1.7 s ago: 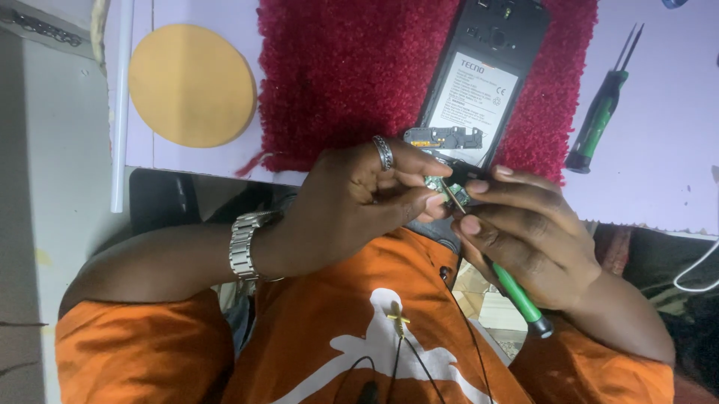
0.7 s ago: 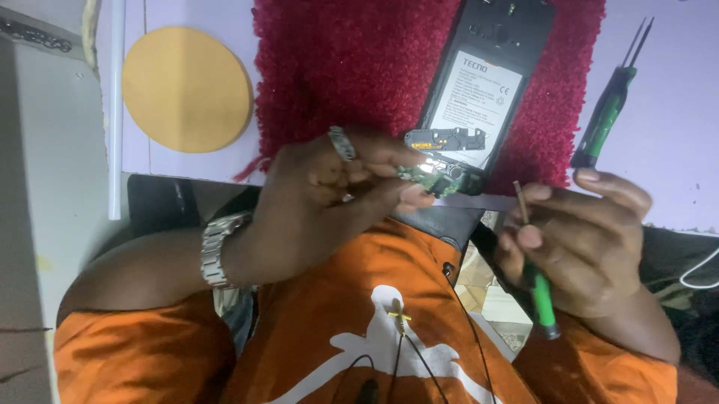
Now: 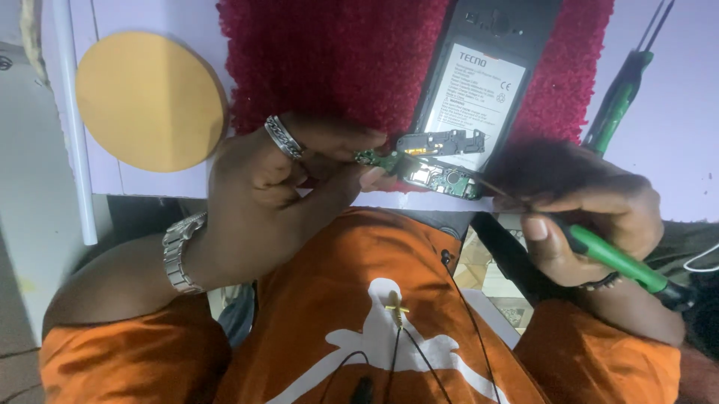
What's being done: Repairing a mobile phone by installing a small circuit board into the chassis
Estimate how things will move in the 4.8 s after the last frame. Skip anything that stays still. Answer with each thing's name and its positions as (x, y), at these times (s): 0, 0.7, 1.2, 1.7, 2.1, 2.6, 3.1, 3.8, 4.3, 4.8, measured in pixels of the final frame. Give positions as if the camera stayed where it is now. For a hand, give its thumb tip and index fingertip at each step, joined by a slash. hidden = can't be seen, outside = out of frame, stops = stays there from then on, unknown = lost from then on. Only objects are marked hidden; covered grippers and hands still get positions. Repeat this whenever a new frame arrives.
green-handled screwdriver: (590, 244) (548, 254) (522, 269) (495, 297) (483, 287) (488, 299) (484, 299) (490, 301) stops
left hand: (373, 173)/(369, 141) (414, 210)/(418, 198) (427, 217)/(427, 219) (448, 233)/(437, 216) (439, 231)/(439, 215) (433, 224)/(437, 212) (434, 218)/(434, 212) (430, 218)/(434, 216) (428, 222)/(434, 216) (430, 225)/(433, 217)
right hand: (530, 210)/(544, 200) (480, 220)/(477, 221) (472, 240)/(484, 230) (458, 239)/(486, 259) (455, 236)/(490, 269) (451, 240)/(490, 262) (456, 242)/(482, 266) (455, 245)/(484, 260) (456, 244)/(484, 262) (455, 243)/(489, 264)

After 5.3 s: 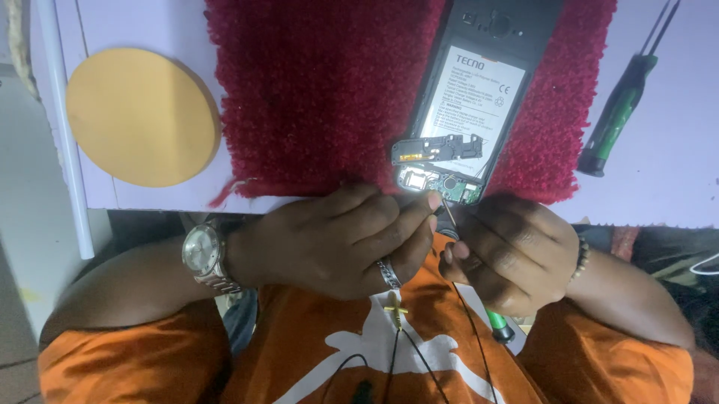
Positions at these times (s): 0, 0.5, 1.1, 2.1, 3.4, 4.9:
green-handled screwdriver: (490, 309) (487, 308) (551, 274) (569, 232) (515, 243) (443, 303)
small green circuit board: hidden hidden hidden (360, 103) (346, 124) (346, 124)
opened black Tecno phone: (475, 86) (475, 86) (475, 86) (475, 86) (482, 89) (483, 105)
left hand: (423, 227)/(424, 223) (424, 228)/(427, 223) (404, 190)/(395, 187) (370, 136)/(342, 100) (422, 224)/(423, 186) (421, 214)/(434, 174)
right hand: (453, 247)/(480, 268) (452, 248)/(478, 266) (490, 276)/(494, 244) (515, 215)/(531, 195) (483, 195)/(493, 220) (423, 279)/(462, 258)

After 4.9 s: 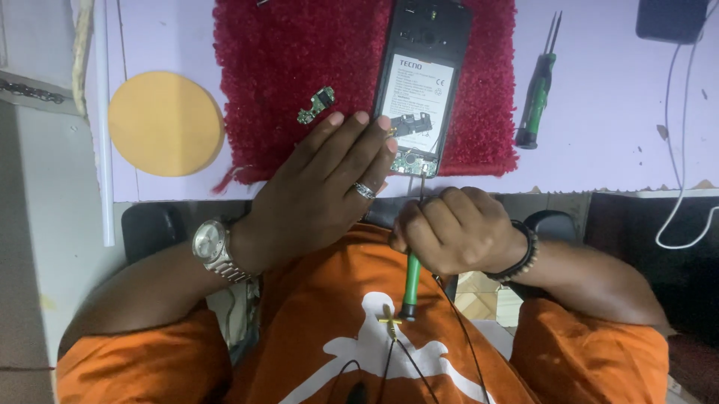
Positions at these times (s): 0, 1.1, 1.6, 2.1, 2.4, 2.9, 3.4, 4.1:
green-handled screwdriver: (415, 258) (408, 252) (433, 280) (429, 262) (379, 271) (394, 244) (583, 121) (516, 215)
small green circuit board: (317, 104) (317, 104) (317, 104) (317, 104) (317, 104) (321, 102) (325, 99) (409, 167)
left hand: (383, 174)/(390, 142) (376, 175)/(390, 143) (380, 173)/(392, 142) (374, 175)/(383, 153) (348, 156)/(356, 140) (324, 129)/(319, 94) (301, 118)/(305, 67) (419, 203)/(415, 192)
right hand: (393, 233)/(428, 221) (393, 221)/(423, 213) (412, 240)/(427, 228) (394, 230)/(410, 221) (362, 263)/(372, 261) (398, 228)/(383, 220) (600, 49)/(619, 43) (482, 174)/(502, 159)

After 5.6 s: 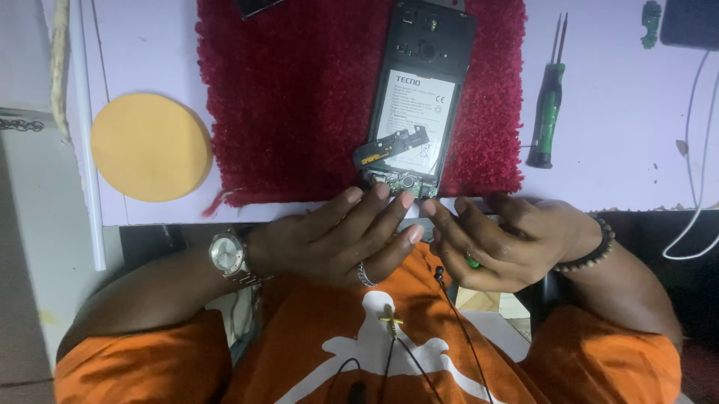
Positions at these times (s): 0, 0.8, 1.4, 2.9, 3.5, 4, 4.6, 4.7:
green-handled screwdriver: (473, 259) (480, 228) (463, 239) (463, 252) (487, 259) (468, 247) (508, 266) (512, 250)
left hand: (406, 247)/(413, 229) (391, 188)/(402, 177) (389, 185)/(399, 177) (406, 223)/(412, 217) (405, 218)/(402, 216) (403, 225)/(400, 221) (409, 221)/(399, 222) (410, 220)/(398, 222)
right hand: (442, 246)/(449, 236) (444, 204)/(444, 199) (445, 211)/(443, 211) (426, 220)/(439, 228) (444, 225)/(463, 221) (434, 233)/(448, 221) (470, 222)/(473, 225) (482, 211)/(484, 213)

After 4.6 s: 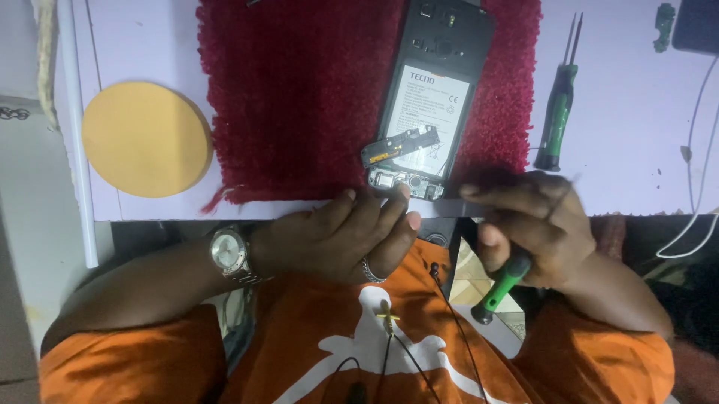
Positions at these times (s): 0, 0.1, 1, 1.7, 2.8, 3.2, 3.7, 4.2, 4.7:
green-handled screwdriver: (513, 269) (518, 253) (464, 277) (488, 263) (473, 269) (505, 262) (519, 248) (498, 268) (503, 269)
black plastic speaker cover: (400, 145) (400, 145) (400, 145) (400, 145) (400, 145) (400, 145) (371, 146) (408, 192) (411, 186)
left hand: (414, 221)/(406, 223) (415, 221)/(404, 223) (399, 213)/(404, 183) (388, 197)/(400, 182) (390, 202)/(400, 184) (407, 225)/(393, 186) (375, 155)/(369, 121) (373, 184)/(382, 190) (382, 185)/(384, 189)
right hand: (476, 224)/(478, 226) (490, 213)/(489, 214) (456, 227)/(438, 194) (471, 232)/(450, 182) (458, 234)/(442, 187) (482, 222)/(457, 194) (494, 205)/(462, 186) (485, 211)/(457, 196) (487, 209)/(460, 195)

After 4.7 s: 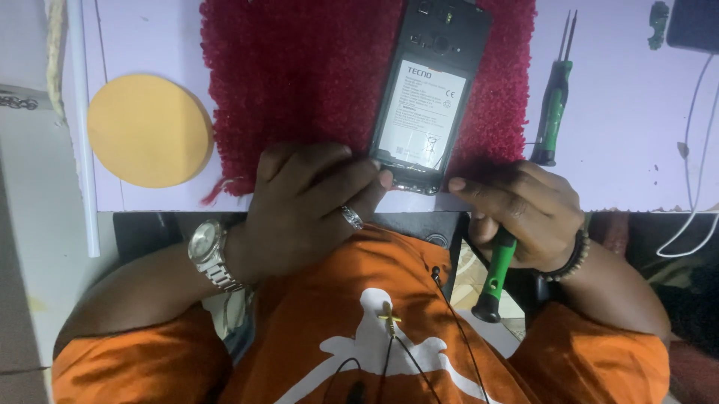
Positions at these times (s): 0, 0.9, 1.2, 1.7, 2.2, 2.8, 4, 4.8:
green-handled screwdriver: (500, 260) (448, 262) (438, 262) (440, 264) (439, 264) (439, 264) (439, 275) (443, 264)
left hand: (381, 177)/(382, 180) (376, 192)/(383, 182) (382, 190)/(384, 171) (384, 180)/(386, 177) (381, 181)/(383, 172) (383, 181)/(383, 172) (383, 187)/(381, 174) (374, 202)/(382, 177)
right hand: (485, 201)/(458, 188) (434, 216)/(433, 183) (434, 207)/(438, 197) (436, 213)/(442, 196) (436, 214)/(440, 195) (436, 211)/(445, 202) (432, 222)/(431, 205) (430, 215)/(427, 181)

